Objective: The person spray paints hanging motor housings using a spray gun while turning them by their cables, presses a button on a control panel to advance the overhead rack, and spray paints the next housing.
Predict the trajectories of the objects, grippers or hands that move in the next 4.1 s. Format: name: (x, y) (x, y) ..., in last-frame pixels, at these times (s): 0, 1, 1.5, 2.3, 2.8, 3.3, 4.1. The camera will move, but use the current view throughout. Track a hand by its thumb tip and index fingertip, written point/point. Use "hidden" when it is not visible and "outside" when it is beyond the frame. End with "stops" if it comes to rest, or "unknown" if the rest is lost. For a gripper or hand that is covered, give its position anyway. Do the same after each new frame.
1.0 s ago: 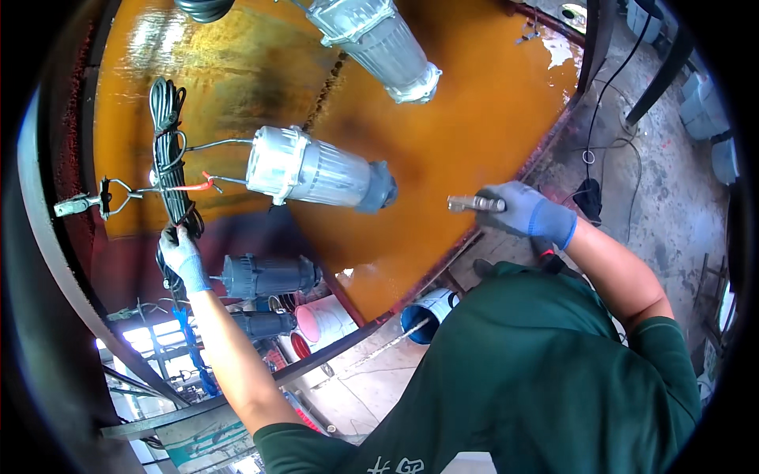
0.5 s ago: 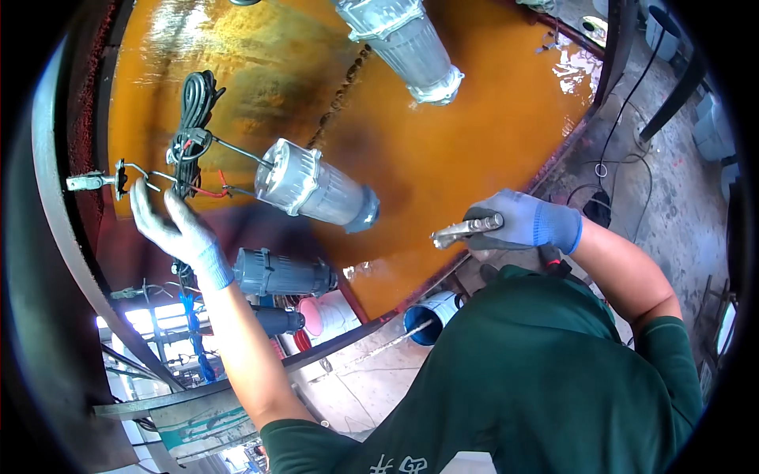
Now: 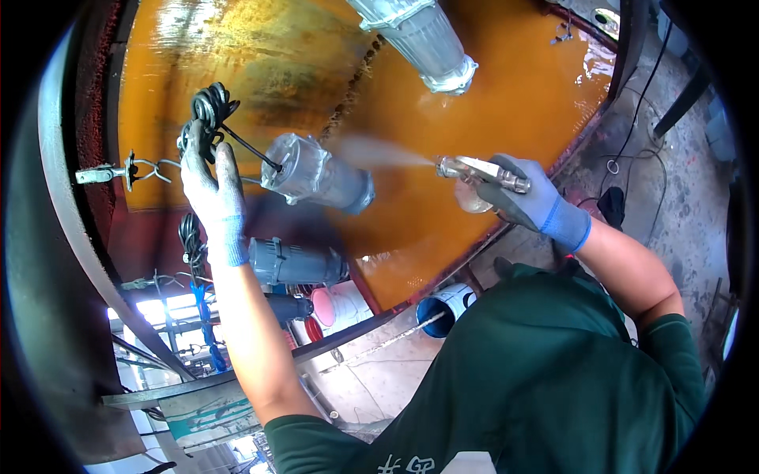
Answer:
metal spray gun: (479, 174) (505, 194) (478, 213) (501, 195) (485, 210) stops
grey motor housing: (318, 175) (337, 179) (325, 183) (343, 153) (323, 172) (326, 170) (327, 156)
coiled black cable: (208, 121) (210, 87) (209, 106) (200, 145) (201, 156) stops
left hand: (222, 145)/(200, 122) (216, 81)/(197, 74) (206, 90)/(191, 88) (193, 194)/(169, 190) (202, 209)/(176, 205) (198, 226)/(175, 222) (201, 247)/(183, 240)
right hand: (478, 199)/(483, 194) (503, 219)/(506, 211) (482, 226)/(486, 221) (502, 214)/(503, 201) (486, 228)/(491, 218) (491, 213)/(496, 211) (491, 228)/(491, 209)

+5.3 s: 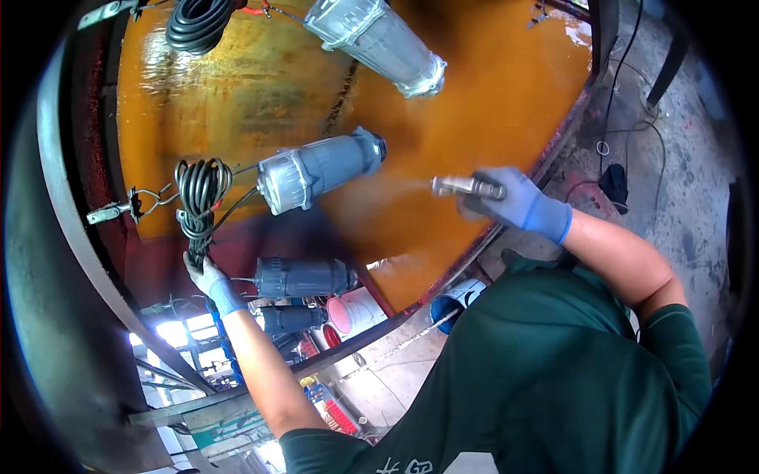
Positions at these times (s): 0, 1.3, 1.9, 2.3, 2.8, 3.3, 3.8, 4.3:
metal spray gun: (468, 187) (440, 196) (465, 197) (465, 197) (465, 146) (438, 177) (466, 159) (480, 192)
grey motor housing: (320, 168) (325, 162) (329, 168) (329, 171) (332, 165) (333, 163) (332, 169) (336, 169)
coiled black cable: (200, 204) (213, 218) (211, 219) (207, 220) (206, 204) (205, 201) (202, 186) (203, 182)
left hand: (204, 251)/(189, 246) (193, 235)/(197, 213) (196, 250)/(200, 227) (194, 253)/(202, 236) (203, 248)/(208, 232) (206, 248)/(208, 232) (200, 233)/(201, 226) (209, 234)/(205, 225)
right hand: (473, 202)/(480, 200) (443, 203)/(451, 188) (471, 205)/(476, 198) (473, 207)/(477, 202) (464, 169)/(470, 162) (442, 186)/(447, 174) (462, 185)/(464, 176) (484, 199)/(489, 193)

